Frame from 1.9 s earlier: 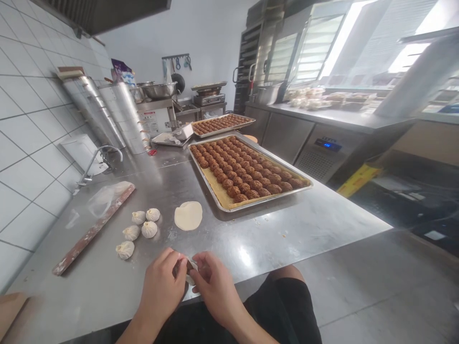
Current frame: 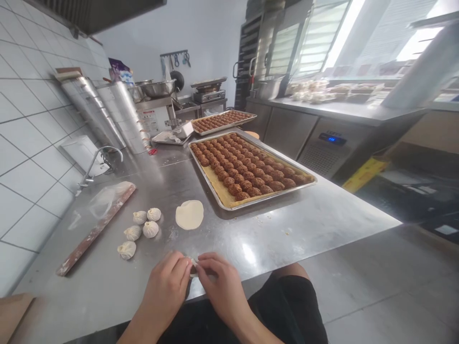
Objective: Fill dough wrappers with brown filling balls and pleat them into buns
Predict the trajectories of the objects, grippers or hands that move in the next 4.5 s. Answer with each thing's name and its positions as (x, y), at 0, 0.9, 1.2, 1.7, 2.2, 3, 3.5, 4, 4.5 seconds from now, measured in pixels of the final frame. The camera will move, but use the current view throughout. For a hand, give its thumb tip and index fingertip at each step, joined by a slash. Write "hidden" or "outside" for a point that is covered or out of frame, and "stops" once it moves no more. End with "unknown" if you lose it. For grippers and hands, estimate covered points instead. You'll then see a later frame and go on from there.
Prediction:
pleated white bun: (194, 268) (196, 269) (201, 282) (205, 295) (205, 300) (205, 303) (198, 291) (203, 293) (194, 285)
left hand: (187, 265)/(191, 268) (190, 267)/(196, 268) (196, 275)/(201, 274) (193, 299)/(208, 285) (188, 306)/(202, 294) (183, 319)/(202, 307) (186, 317)/(205, 304) (188, 309)/(204, 300) (195, 299)/(193, 269)
right hand: (199, 265)/(194, 268) (206, 259)/(198, 259) (204, 255)/(190, 272) (200, 263)/(194, 286) (197, 275)/(189, 287) (196, 278)/(186, 289) (201, 268)/(196, 305) (200, 268)/(196, 306) (197, 271)/(185, 265)

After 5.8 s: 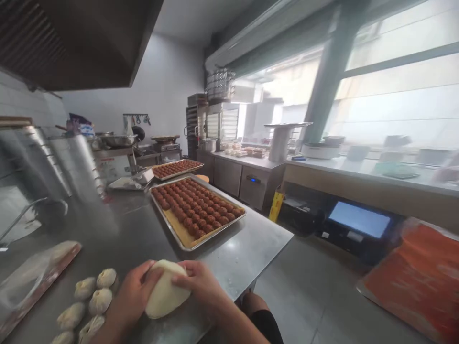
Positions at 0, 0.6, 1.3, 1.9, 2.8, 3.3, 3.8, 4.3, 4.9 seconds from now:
round dough wrapper: (166, 289) (155, 301) (154, 305) (152, 307) (156, 320) (153, 320) (156, 321) (153, 329) (149, 324)
left hand: (161, 268)/(161, 271) (153, 276)/(153, 281) (163, 286)/(162, 297) (163, 288)/(159, 299) (163, 298)/(164, 307) (158, 315)/(160, 328) (156, 310)/(155, 301) (150, 308)/(152, 305) (136, 316)/(138, 313)
right hand: (170, 280)/(170, 273) (166, 283)/(163, 281) (165, 291)/(164, 288) (159, 290)/(160, 292) (158, 289)/(161, 292) (156, 312)/(160, 314) (158, 312)/(158, 303) (151, 309)/(152, 308) (164, 295)/(164, 302)

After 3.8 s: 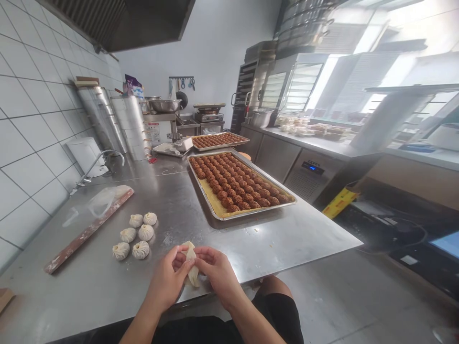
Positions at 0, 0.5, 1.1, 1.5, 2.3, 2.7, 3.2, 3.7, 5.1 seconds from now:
round dough wrapper: (191, 264) (188, 269) (185, 264) (185, 258) (175, 269) (183, 270) (184, 263) (195, 266) (185, 276)
brown filling ball: (233, 208) (233, 208) (233, 208) (233, 208) (233, 208) (233, 208) (233, 208) (233, 208) (168, 254)
left hand: (192, 256)/(190, 249) (187, 253)/(187, 251) (175, 254)/(176, 252) (175, 255)/(173, 251) (166, 255)/(164, 245) (172, 254)/(174, 257) (169, 266)/(168, 256) (194, 264)/(203, 252) (172, 260)/(168, 236)
right hand: (193, 259)/(193, 252) (188, 254)/(188, 253) (200, 248)/(199, 254) (198, 246)/(195, 241) (191, 236)/(182, 252) (193, 245)/(187, 251) (188, 242)/(188, 235) (197, 248)/(191, 245) (191, 254)/(185, 249)

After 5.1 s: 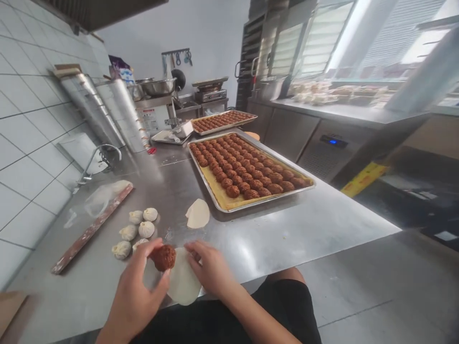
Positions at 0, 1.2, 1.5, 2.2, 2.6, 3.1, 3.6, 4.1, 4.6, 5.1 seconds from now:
round dough wrapper: (184, 279) (176, 289) (179, 291) (183, 290) (185, 290) (186, 288) (188, 287) (188, 290) (190, 288) (194, 287)
brown filling ball: (164, 257) (175, 277) (178, 278) (181, 277) (183, 278) (185, 276) (188, 275) (189, 277) (188, 275) (192, 274)
left hand: (165, 266)/(159, 240) (172, 258)/(176, 263) (174, 269)/(180, 257) (176, 268)/(180, 269) (177, 268)/(182, 270) (180, 267)/(188, 263) (182, 267)/(187, 264) (184, 267)/(192, 258) (185, 268)/(194, 263) (188, 265)/(194, 265)
right hand: (190, 255)/(184, 249) (186, 259)/(180, 251) (183, 260)/(179, 271) (189, 263)/(185, 268) (191, 267)/(187, 263) (193, 265)/(188, 260) (192, 259)/(187, 268) (195, 263)/(187, 269) (196, 267)/(187, 264) (198, 268)/(192, 262)

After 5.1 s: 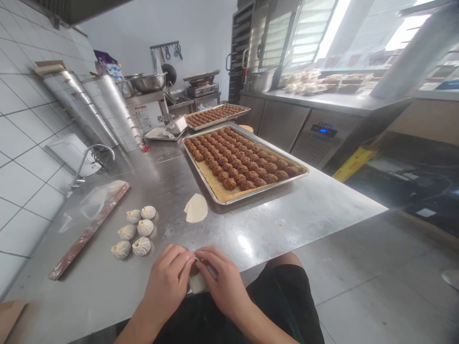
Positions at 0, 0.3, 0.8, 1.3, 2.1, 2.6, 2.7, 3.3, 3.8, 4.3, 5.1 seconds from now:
round dough wrapper: (196, 280) (199, 277) (201, 276) (199, 274) (202, 272) (202, 272) (202, 268) (205, 269) (205, 268) (205, 271) (213, 279)
left hand: (189, 259)/(195, 259) (190, 259)/(196, 260) (193, 261)/(200, 255) (192, 262)/(201, 251) (194, 262)/(203, 252) (195, 262)/(204, 254) (195, 262)/(201, 262) (195, 263)/(200, 267) (197, 265)/(204, 260) (198, 266)/(208, 254) (203, 271)/(210, 272)
right hand: (200, 262)/(193, 256) (202, 253)/(198, 261) (204, 255)/(198, 262) (204, 259)/(195, 262) (205, 257)/(198, 262) (208, 263)/(197, 261) (209, 261)/(201, 259) (209, 256)/(204, 264) (209, 260)/(201, 264) (208, 264)/(201, 263) (217, 254)/(199, 263)

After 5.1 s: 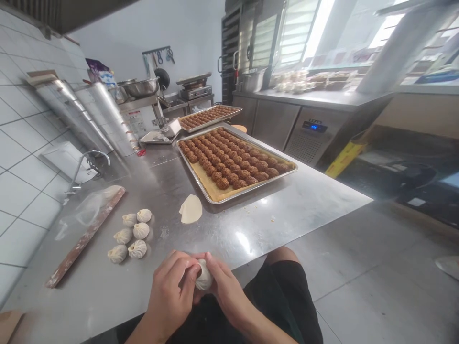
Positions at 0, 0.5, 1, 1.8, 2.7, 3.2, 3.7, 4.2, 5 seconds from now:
round dough wrapper: (203, 275) (204, 290) (206, 293) (202, 285) (197, 285) (194, 279) (155, 220) (149, 217) (149, 217)
round dough wrapper: (191, 209) (191, 209) (191, 209) (191, 209) (191, 209) (191, 209) (186, 209) (182, 233) (187, 259)
left hand: (193, 268)/(200, 268) (192, 288)/(203, 284) (192, 294)/(205, 280) (185, 301)/(201, 285) (180, 301)/(194, 286) (173, 286)/(184, 262) (156, 226)/(157, 213) (169, 225)/(169, 213) (172, 246)/(175, 239)
right hand: (206, 251)/(190, 261) (200, 257)/(195, 275) (200, 259)/(195, 282) (198, 256)/(188, 280) (192, 259)/(190, 287) (194, 252)/(184, 264) (185, 218)/(184, 208) (174, 226)/(169, 214) (194, 250)/(189, 233)

